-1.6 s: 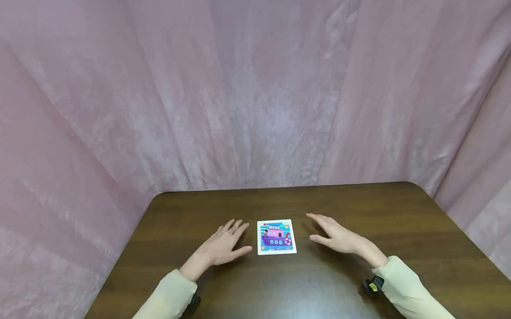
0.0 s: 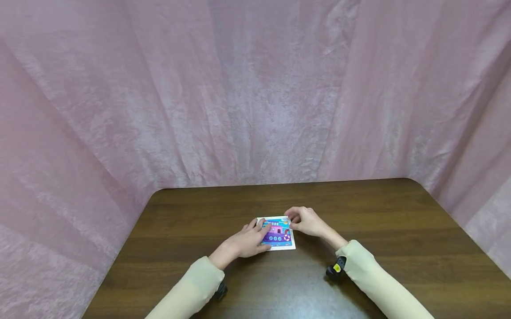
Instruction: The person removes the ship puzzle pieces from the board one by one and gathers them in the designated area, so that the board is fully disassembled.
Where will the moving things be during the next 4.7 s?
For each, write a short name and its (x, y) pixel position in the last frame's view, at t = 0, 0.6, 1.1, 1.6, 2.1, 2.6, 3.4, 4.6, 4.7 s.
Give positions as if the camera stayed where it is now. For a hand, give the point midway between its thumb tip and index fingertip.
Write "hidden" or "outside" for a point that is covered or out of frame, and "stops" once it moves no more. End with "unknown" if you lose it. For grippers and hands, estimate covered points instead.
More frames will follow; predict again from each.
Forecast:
blue sky corner puzzle piece with yellow patch: (285, 222) (286, 223) (285, 223) (285, 223) (285, 223) (289, 222) (305, 216) stops
right hand: (285, 220) (283, 222) (281, 225) (283, 224) (283, 225) (288, 217) (302, 211) stops

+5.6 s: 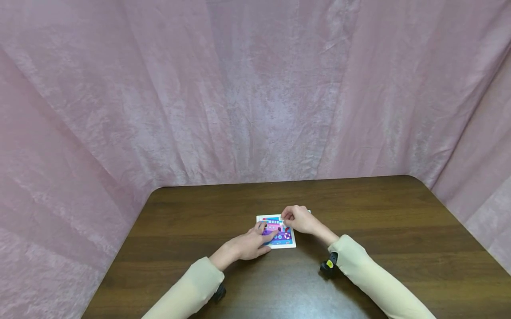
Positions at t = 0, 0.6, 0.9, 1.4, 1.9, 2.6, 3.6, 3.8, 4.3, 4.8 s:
blue puzzle piece with ship windows: (274, 221) (274, 221) (274, 220) (279, 216) (289, 214) (304, 212) (322, 211) stops
right hand: (281, 219) (278, 222) (277, 220) (281, 214) (292, 211) (306, 208) (324, 208) (324, 208) (326, 208) (318, 203)

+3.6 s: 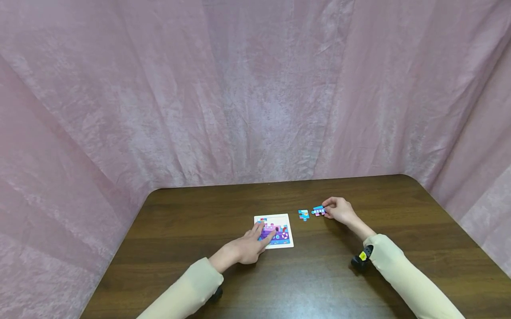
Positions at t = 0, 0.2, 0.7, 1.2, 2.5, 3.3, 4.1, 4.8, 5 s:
right hand: (321, 208) (321, 208) (322, 207) (315, 203) (282, 215) (279, 219) (266, 220) stops

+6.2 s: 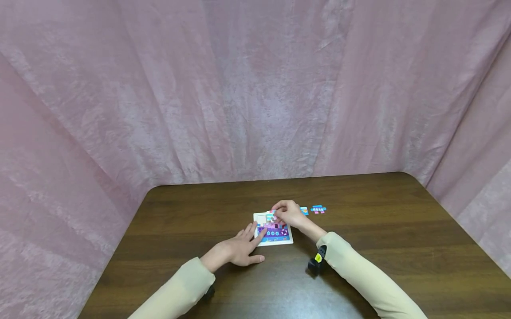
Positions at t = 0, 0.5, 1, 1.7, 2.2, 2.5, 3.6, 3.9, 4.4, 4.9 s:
blue and pink corner puzzle piece: (271, 216) (276, 216) (280, 215) (292, 213) (302, 209) (308, 207) (326, 205) (332, 206) stops
right hand: (270, 212) (275, 211) (280, 209) (291, 207) (302, 204) (307, 202) (325, 200) (330, 200) stops

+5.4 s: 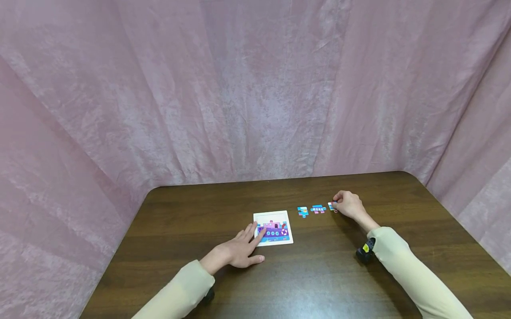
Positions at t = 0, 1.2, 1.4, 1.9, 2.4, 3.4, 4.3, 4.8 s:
right hand: (330, 201) (303, 210) (298, 213) (287, 222) (282, 226) (282, 226) (283, 223) (286, 222)

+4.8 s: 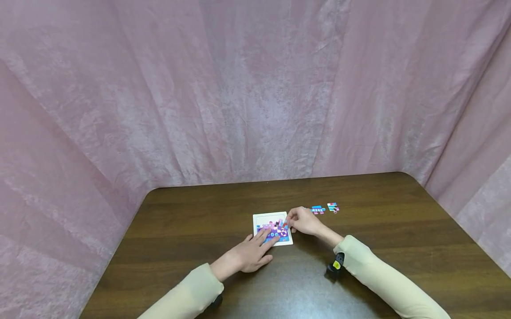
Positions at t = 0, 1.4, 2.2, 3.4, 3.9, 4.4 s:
pink and blue edge puzzle piece with ship door: (281, 224) (300, 222) (303, 225) (305, 229) hidden hidden
right hand: (285, 222) (301, 218) (303, 224) (294, 223) (285, 225) (274, 226)

